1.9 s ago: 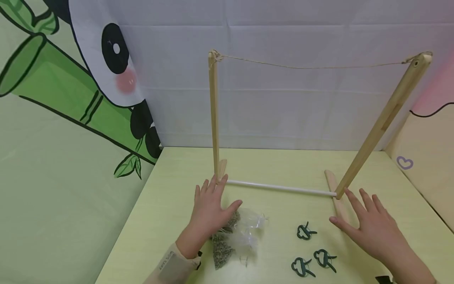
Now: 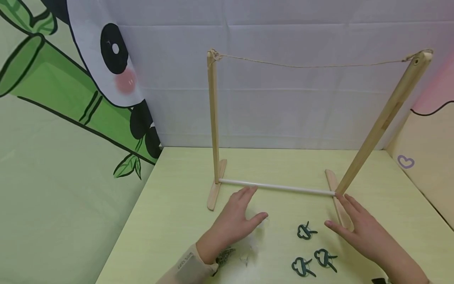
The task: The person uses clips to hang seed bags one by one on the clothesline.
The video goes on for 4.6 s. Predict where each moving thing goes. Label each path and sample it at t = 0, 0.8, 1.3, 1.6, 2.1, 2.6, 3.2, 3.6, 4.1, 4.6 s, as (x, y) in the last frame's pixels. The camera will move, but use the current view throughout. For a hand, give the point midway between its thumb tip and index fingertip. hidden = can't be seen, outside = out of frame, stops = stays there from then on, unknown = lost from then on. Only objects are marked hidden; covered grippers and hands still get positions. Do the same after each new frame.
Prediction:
left hand: (255, 199) (271, 204) (276, 209) (280, 211) (283, 216) (286, 221) (290, 226) stops
right hand: (323, 205) (321, 206) (317, 207) (315, 207) (310, 212) (305, 218) (303, 224) (303, 227) stops

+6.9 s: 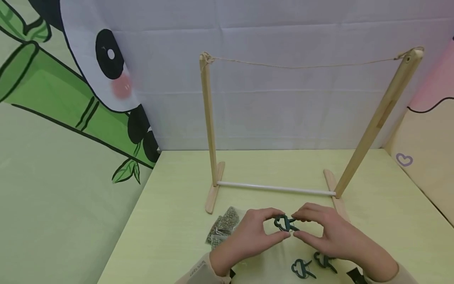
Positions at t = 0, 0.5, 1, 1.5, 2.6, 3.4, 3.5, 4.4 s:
dark green plastic clip: (285, 223) (285, 218) (287, 216) (289, 218) (294, 220) (333, 161) (339, 151) (365, 74)
translucent seed bag: (231, 219) (231, 219) (231, 219) (231, 219) (245, 219) (266, 189) (270, 186) (313, 136)
left hand: (282, 223) (275, 218) (265, 211) (246, 210) (248, 217) (264, 180) (268, 177) (304, 118)
right hand: (286, 227) (286, 223) (288, 221) (290, 222) (295, 224) (338, 166) (344, 156) (374, 77)

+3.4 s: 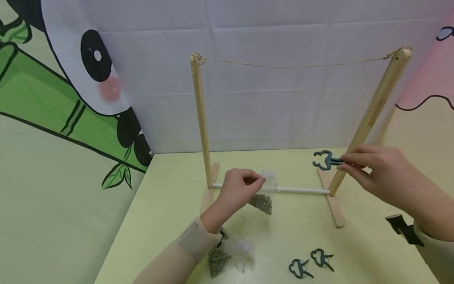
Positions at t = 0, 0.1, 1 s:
dark green plastic clip: (327, 160) (332, 150) (356, 74)
translucent seed bag: (263, 196) (267, 194) (308, 138)
left hand: (259, 181) (262, 178) (297, 118)
right hand: (332, 165) (338, 155) (365, 77)

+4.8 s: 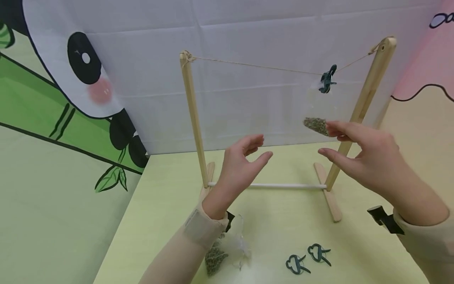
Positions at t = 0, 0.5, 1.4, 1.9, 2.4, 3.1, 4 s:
dark green plastic clip: (319, 253) (319, 253) (319, 253) (319, 253) (319, 253) (317, 252) (316, 243)
left hand: (261, 145) (250, 159) (240, 183) (246, 195) (258, 205) (270, 216) (273, 222)
right hand: (315, 140) (311, 158) (311, 191) (311, 219) (315, 243) (316, 252) (317, 248)

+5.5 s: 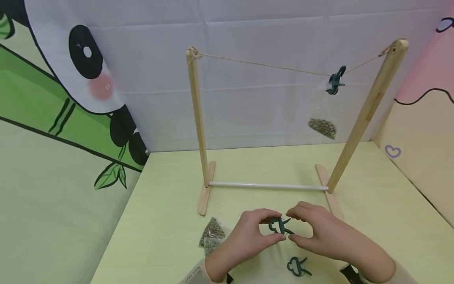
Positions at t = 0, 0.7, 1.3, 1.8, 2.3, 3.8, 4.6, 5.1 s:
dark green plastic clip: (279, 226) (277, 223) (277, 220) (280, 217) (281, 219) (292, 203) (302, 167) (307, 135)
translucent seed bag: (212, 245) (212, 245) (212, 245) (212, 245) (212, 245) (242, 227) (247, 198) (248, 178)
left hand: (278, 225) (271, 222) (265, 220) (240, 224) (236, 248) (249, 210) (254, 179) (257, 158)
right hand: (280, 228) (280, 226) (279, 222) (283, 220) (284, 221) (297, 207) (309, 170) (316, 140)

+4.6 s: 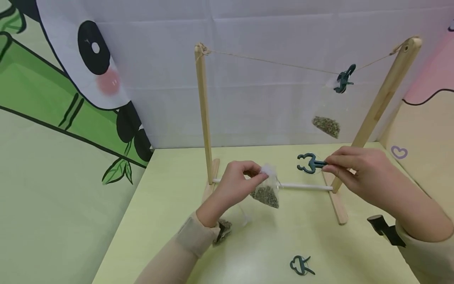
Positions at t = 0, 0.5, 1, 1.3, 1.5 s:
dark green plastic clip: (311, 163) (318, 132) (322, 92) (323, 78) (321, 72)
translucent seed bag: (266, 190) (269, 171) (279, 149) (278, 137) (279, 131)
left hand: (261, 176) (264, 155) (275, 131) (274, 119) (275, 112)
right hand: (317, 167) (326, 137) (333, 98) (334, 82) (333, 75)

